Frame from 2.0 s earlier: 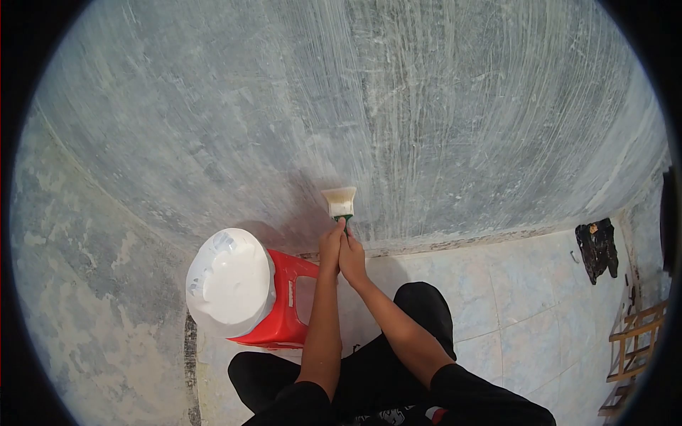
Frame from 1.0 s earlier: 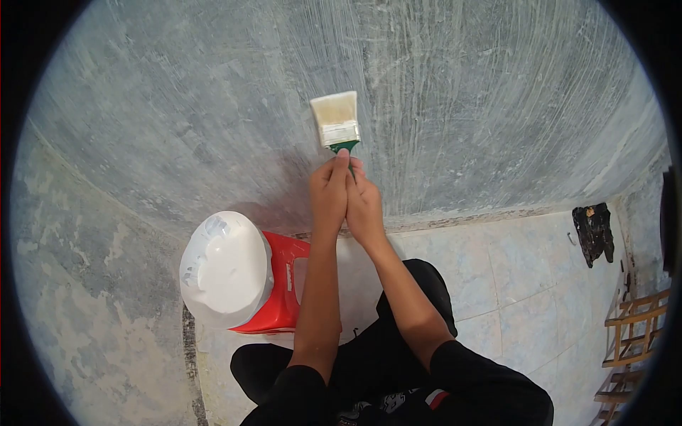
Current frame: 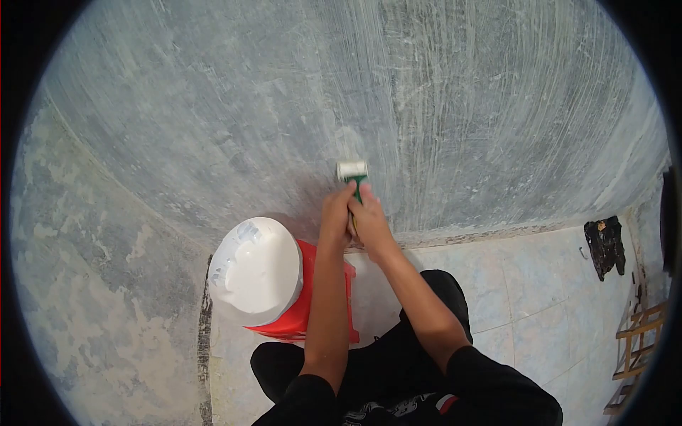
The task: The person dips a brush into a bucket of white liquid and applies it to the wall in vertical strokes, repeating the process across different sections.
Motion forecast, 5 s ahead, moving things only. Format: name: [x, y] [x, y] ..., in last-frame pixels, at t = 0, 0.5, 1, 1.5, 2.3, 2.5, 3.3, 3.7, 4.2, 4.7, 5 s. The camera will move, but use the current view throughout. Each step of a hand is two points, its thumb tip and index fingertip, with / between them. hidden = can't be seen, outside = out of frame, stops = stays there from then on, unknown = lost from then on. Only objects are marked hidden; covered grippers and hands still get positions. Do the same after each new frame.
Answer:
paintbrush with green handle: [353, 171] [359, 159] [374, 236] [324, 101] [374, 237] [372, 181] [385, 242] [384, 183] [386, 224] [389, 213] [383, 202]
left hand: [350, 183]/[356, 197] [361, 176]/[371, 183] [374, 237]/[377, 244] [328, 122]/[345, 131] [372, 237]/[375, 243] [370, 192]/[373, 203] [385, 243]/[389, 250] [382, 195]/[386, 208] [385, 231]/[390, 238] [390, 222]/[392, 235] [384, 214]/[390, 221]
right hand: [351, 198]/[346, 202] [364, 192]/[362, 182] [372, 243]/[371, 250] [334, 149]/[330, 144] [372, 247]/[372, 250] [371, 206]/[374, 201] [384, 253]/[384, 256] [383, 211]/[377, 223] [386, 242]/[378, 245] [391, 235]/[385, 249] [385, 229]/[379, 238]

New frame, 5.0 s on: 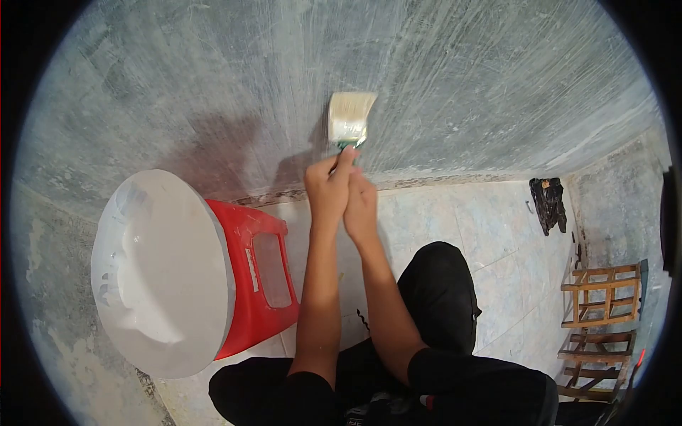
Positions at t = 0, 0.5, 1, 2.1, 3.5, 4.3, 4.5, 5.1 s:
paintbrush with green handle: [347, 131] [334, 178] [327, 190] [319, 180] [338, 153] [341, 156] [342, 140] [303, 195]
left hand: [352, 150]/[356, 160] [337, 186]/[337, 200] [332, 196]/[334, 209] [323, 188]/[326, 202] [339, 173]/[344, 186] [342, 167]/[348, 183] [341, 158]/[348, 172] [302, 199]/[308, 209]
right hand: [351, 172]/[337, 186] [339, 199]/[333, 211] [334, 207]/[329, 217] [324, 201]/[323, 215] [340, 186]/[330, 195] [343, 185]/[336, 204] [342, 178]/[330, 186] [305, 209]/[305, 222]

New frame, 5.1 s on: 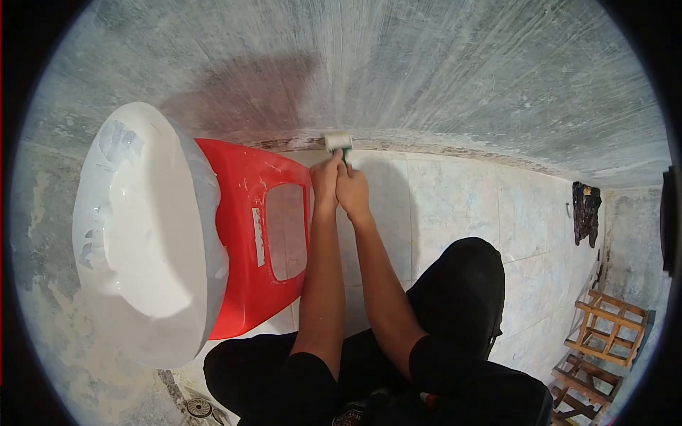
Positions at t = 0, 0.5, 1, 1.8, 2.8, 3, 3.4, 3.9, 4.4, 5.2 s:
paintbrush with green handle: [339, 144] [328, 117] [344, 145] [371, 162] [372, 152] [392, 106] hidden hidden hidden hidden
left hand: [336, 149]/[343, 161] [329, 133]/[341, 144] [344, 150]/[349, 164] [376, 163]/[376, 177] [374, 154]/[374, 171] [392, 115]/[394, 140] unknown
right hand: [339, 161]/[337, 176] [338, 149]/[331, 153] [349, 161]/[341, 177] [378, 174]/[371, 189] [375, 166]/[370, 180] [396, 135]/[382, 156] unknown

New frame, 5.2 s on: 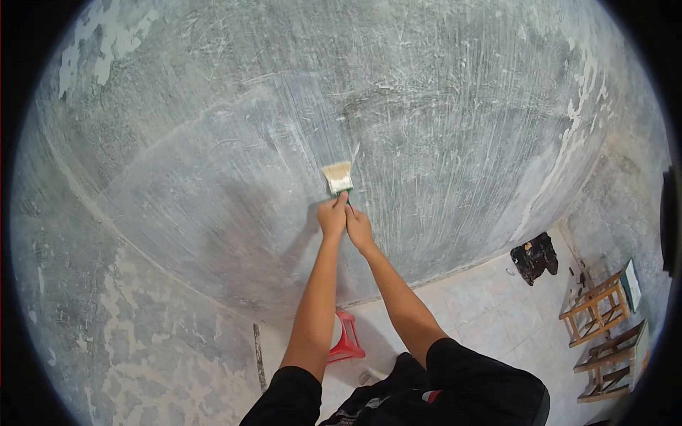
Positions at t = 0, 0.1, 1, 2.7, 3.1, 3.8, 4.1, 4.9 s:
paintbrush with green handle: [341, 184] [346, 194] [354, 188] [355, 307] [331, 157] [334, 130] [324, 121] [318, 157]
left hand: [345, 191]/[344, 204] [349, 198]/[350, 211] [358, 193]/[362, 203] [336, 378]/[333, 380] [306, 374]/[308, 377] [319, 229]/[323, 227] [343, 241]/[345, 238] [327, 258]/[331, 258]
right hand: [347, 203]/[343, 217] [353, 209]/[348, 221] [361, 208]/[357, 216] [365, 314]/[374, 322] [340, 177]/[342, 201] [342, 157]/[346, 183] [332, 142]/[339, 162] [324, 175]/[323, 191]

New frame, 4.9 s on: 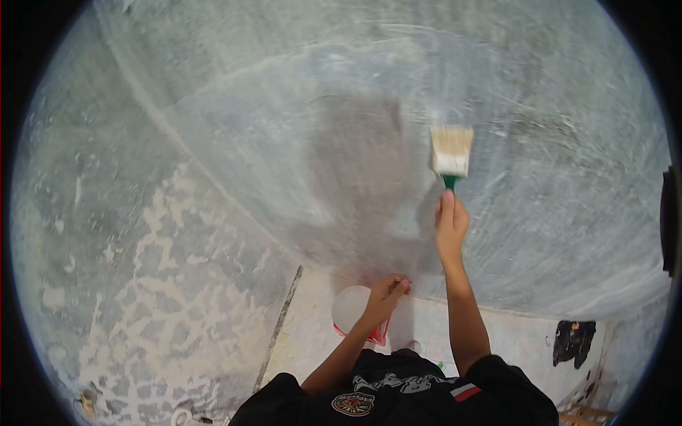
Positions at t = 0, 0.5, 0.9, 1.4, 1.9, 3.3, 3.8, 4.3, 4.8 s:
paintbrush with green handle: [451, 165] [367, 296] [357, 312] [357, 310] [353, 318] [372, 324] [366, 310] [372, 324] [376, 326]
left hand: [404, 282]/[409, 281] [344, 316]/[349, 312] [338, 331]/[333, 324] [340, 321]/[327, 308] [337, 320]/[331, 308] [339, 323]/[333, 316] [340, 323]/[334, 317] stops
right hand: [450, 192]/[439, 210] [379, 307]/[379, 315] [362, 316]/[370, 321] [363, 317]/[365, 316] [362, 324]/[360, 320] [377, 327]/[383, 329] [375, 316]/[376, 313] [380, 336]/[378, 328] [385, 337]/[383, 331]

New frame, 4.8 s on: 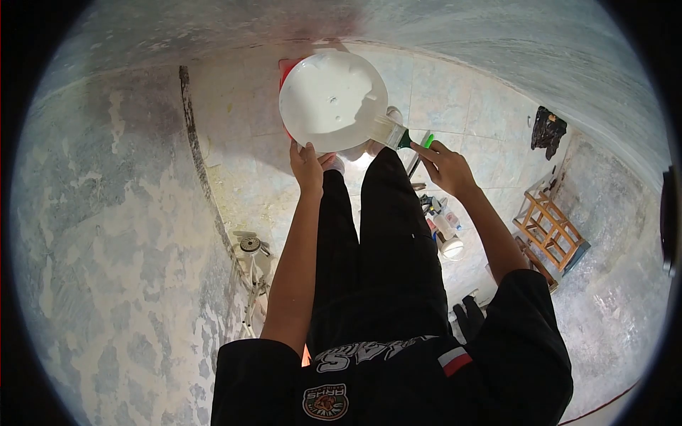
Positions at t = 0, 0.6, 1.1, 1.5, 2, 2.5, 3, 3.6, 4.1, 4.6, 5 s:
paintbrush with green handle: [395, 135] [398, 138] [396, 135] [577, 232] hidden hidden hidden hidden hidden hidden hidden
left hand: [310, 144]/[299, 136] [310, 143]/[300, 142] [303, 178]/[302, 169] [428, 297]/[427, 269] unknown
right hand: [424, 159]/[415, 145] [424, 161]/[422, 145] [428, 170]/[420, 161] [559, 278]/[541, 278] unknown

